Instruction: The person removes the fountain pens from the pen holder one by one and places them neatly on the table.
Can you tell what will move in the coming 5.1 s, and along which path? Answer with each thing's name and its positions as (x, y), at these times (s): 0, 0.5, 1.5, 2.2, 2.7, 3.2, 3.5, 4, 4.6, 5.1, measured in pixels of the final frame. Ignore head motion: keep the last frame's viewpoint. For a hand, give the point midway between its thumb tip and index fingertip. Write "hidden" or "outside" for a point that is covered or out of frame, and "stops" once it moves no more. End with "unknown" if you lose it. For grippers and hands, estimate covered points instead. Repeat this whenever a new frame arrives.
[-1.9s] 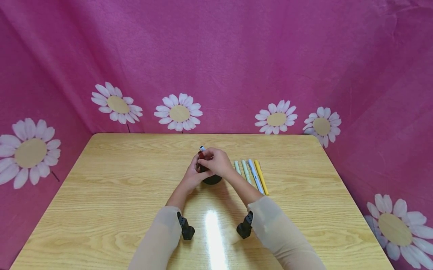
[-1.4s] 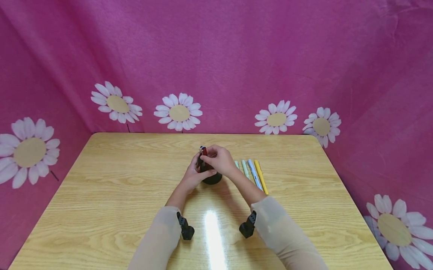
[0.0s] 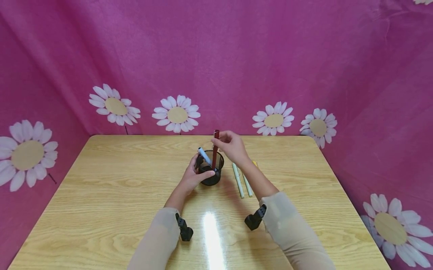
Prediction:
dark red fountain pen: (215, 149) (219, 148) (231, 146) (241, 148) (248, 152) (254, 155) (258, 156) (262, 158) (267, 163) (268, 167)
right hand: (216, 139) (220, 135) (232, 133) (241, 135) (248, 138) (254, 141) (258, 143) (262, 144) (265, 148) (266, 153)

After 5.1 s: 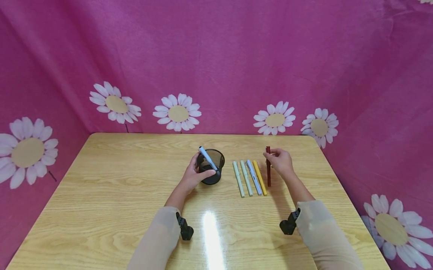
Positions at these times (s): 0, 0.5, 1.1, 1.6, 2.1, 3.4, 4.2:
dark red fountain pen: (269, 167) (267, 172) (269, 174) stops
right hand: (267, 152) (265, 158) (265, 160) (265, 160) (264, 161) stops

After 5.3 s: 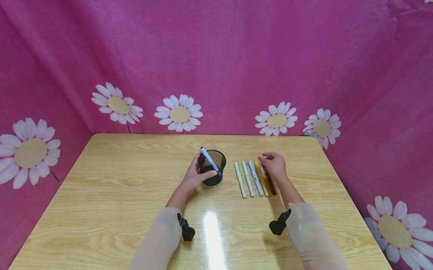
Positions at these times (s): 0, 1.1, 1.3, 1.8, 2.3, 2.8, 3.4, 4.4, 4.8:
right hand: (261, 155) (246, 146) (241, 146) (227, 147) (215, 149) (208, 151) stops

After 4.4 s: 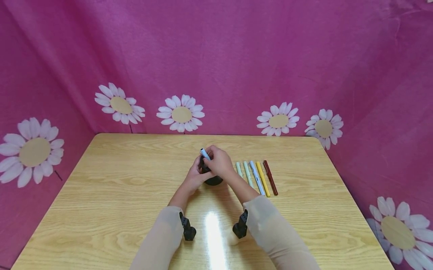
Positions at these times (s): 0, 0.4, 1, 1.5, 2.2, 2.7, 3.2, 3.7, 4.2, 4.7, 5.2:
light blue fountain pen: (209, 158) (209, 156) (211, 153) (212, 150) (215, 146) (221, 145) (227, 146) (235, 147) (241, 150) (246, 151) (253, 153)
right hand: (208, 155) (208, 152) (210, 144) (211, 139) (213, 134) (219, 133) (225, 133) (232, 134) (237, 136) (243, 138) (249, 139)

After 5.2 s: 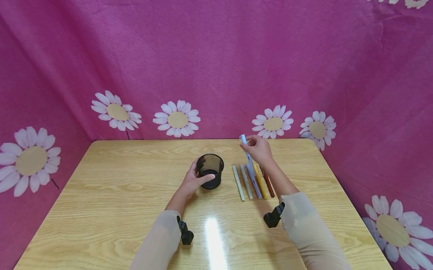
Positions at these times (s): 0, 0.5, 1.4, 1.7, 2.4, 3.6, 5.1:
light blue fountain pen: (248, 155) (256, 157) (268, 162) (269, 165) (276, 173) (276, 180) (274, 179)
right hand: (245, 142) (252, 144) (263, 148) (265, 150) (272, 158) (271, 166) (268, 165)

